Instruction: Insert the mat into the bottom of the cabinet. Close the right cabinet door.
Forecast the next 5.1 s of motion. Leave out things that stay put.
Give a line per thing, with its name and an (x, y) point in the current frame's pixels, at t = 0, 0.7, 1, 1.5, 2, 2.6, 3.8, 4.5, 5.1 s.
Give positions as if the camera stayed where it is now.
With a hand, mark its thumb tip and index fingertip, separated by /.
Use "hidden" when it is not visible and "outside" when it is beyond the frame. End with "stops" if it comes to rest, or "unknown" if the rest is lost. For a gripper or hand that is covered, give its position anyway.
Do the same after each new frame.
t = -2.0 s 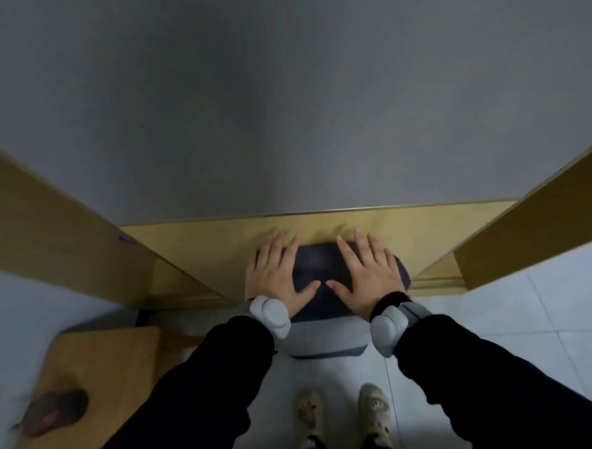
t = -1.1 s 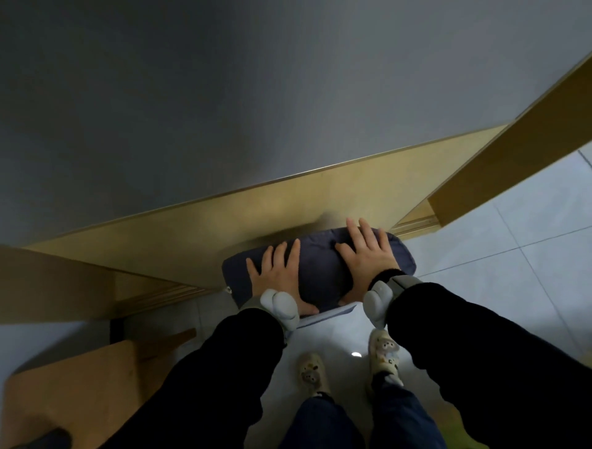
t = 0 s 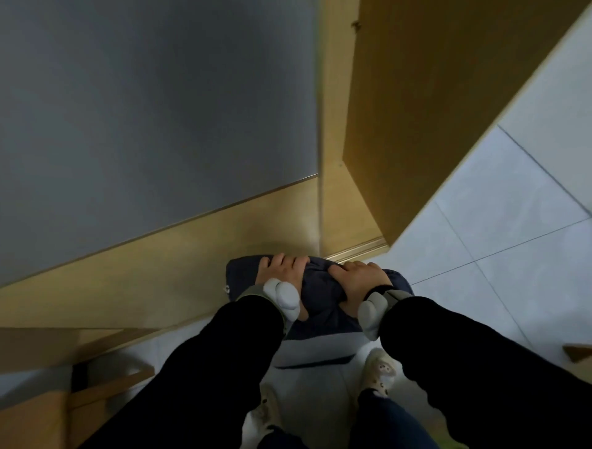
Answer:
folded grey and navy mat: (319, 308) (413, 236) (411, 191) (393, 127) (376, 125) (373, 114) (400, 102) (378, 161) (378, 161)
wooden sliding door with grey band: (162, 167) (162, 167) (162, 167) (162, 167) (162, 167) (162, 167) (162, 167) (162, 167) outside
left hand: (307, 308)/(306, 262) (426, 218)/(424, 176) (428, 154)/(432, 114) (403, 87)/(398, 55) (385, 89)/(373, 66) (370, 82)/(357, 66) (376, 71)/(360, 55) (236, 71)/(235, 71) unknown
right hand: (335, 297)/(329, 266) (434, 209)/(433, 190) (433, 142)/(434, 132) (410, 87)/(415, 77) (384, 90)/(395, 83) (377, 80)/(397, 73) (396, 35)/(412, 36) outside unknown

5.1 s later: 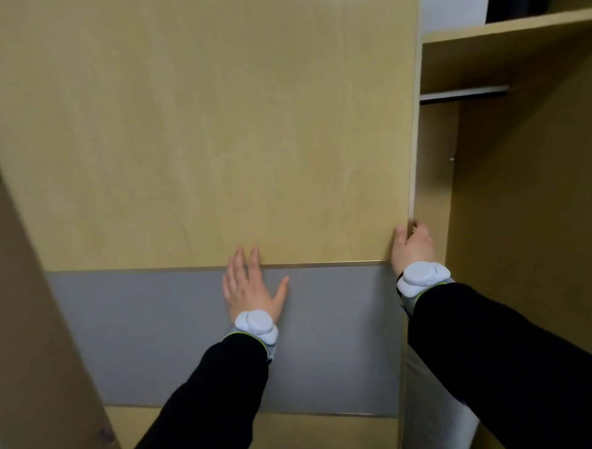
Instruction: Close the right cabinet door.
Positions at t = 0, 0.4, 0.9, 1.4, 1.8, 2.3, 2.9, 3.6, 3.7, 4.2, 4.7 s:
wooden sliding door with grey band: (227, 213) (230, 208) (245, 209) (256, 217) (269, 218) (303, 221) (351, 215) (378, 208) (383, 208) (394, 207) (400, 205)
left hand: (284, 276)/(252, 245) (290, 255)/(260, 224) (330, 248)/(297, 213) (340, 247)/(305, 213) (358, 247)/(317, 211) (402, 246)/(357, 209) (463, 245)/(424, 205) (498, 243)/(457, 204) (503, 242)/(462, 203) (513, 242)/(471, 204) (516, 242)/(474, 202)
right hand: (401, 224)/(411, 221) (404, 224)/(410, 226) (404, 224)/(407, 231) (413, 224)/(418, 227) (429, 224)/(433, 227) (475, 222)/(476, 223) (538, 219)/(534, 221) (581, 214)/(570, 224) (587, 216)/(575, 231) outside outside

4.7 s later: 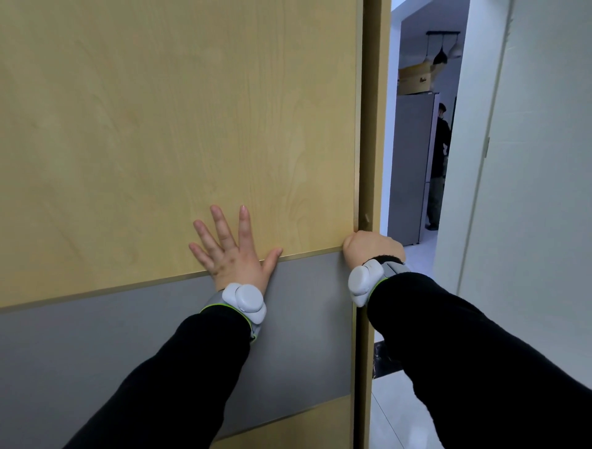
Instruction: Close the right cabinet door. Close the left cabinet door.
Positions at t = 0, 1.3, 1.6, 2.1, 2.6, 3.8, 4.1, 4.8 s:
wooden sliding door with grey band: (179, 213) (166, 218) (143, 226) (143, 226) (143, 226) hidden hidden hidden
left hand: (279, 245)/(239, 207) (265, 251)/(255, 207) (223, 248)/(218, 220) outside outside outside outside outside
right hand: (366, 252)/(356, 257) (312, 224)/(320, 240) (229, 234)/(233, 240) outside outside outside outside outside

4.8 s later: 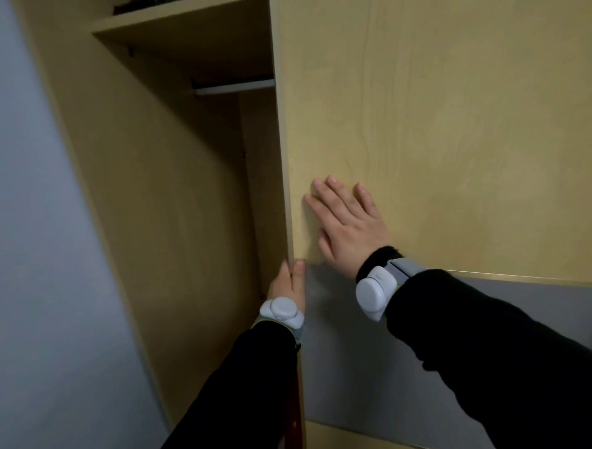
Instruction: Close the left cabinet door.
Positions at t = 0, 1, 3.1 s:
wooden sliding door with grey band: (439, 218) (339, 209) (293, 217)
left hand: (301, 254)/(293, 255) (210, 250)/(214, 252) (172, 274)/(170, 267)
right hand: (324, 230)/(315, 195) (259, 241)/(244, 211) (213, 240)/(206, 220)

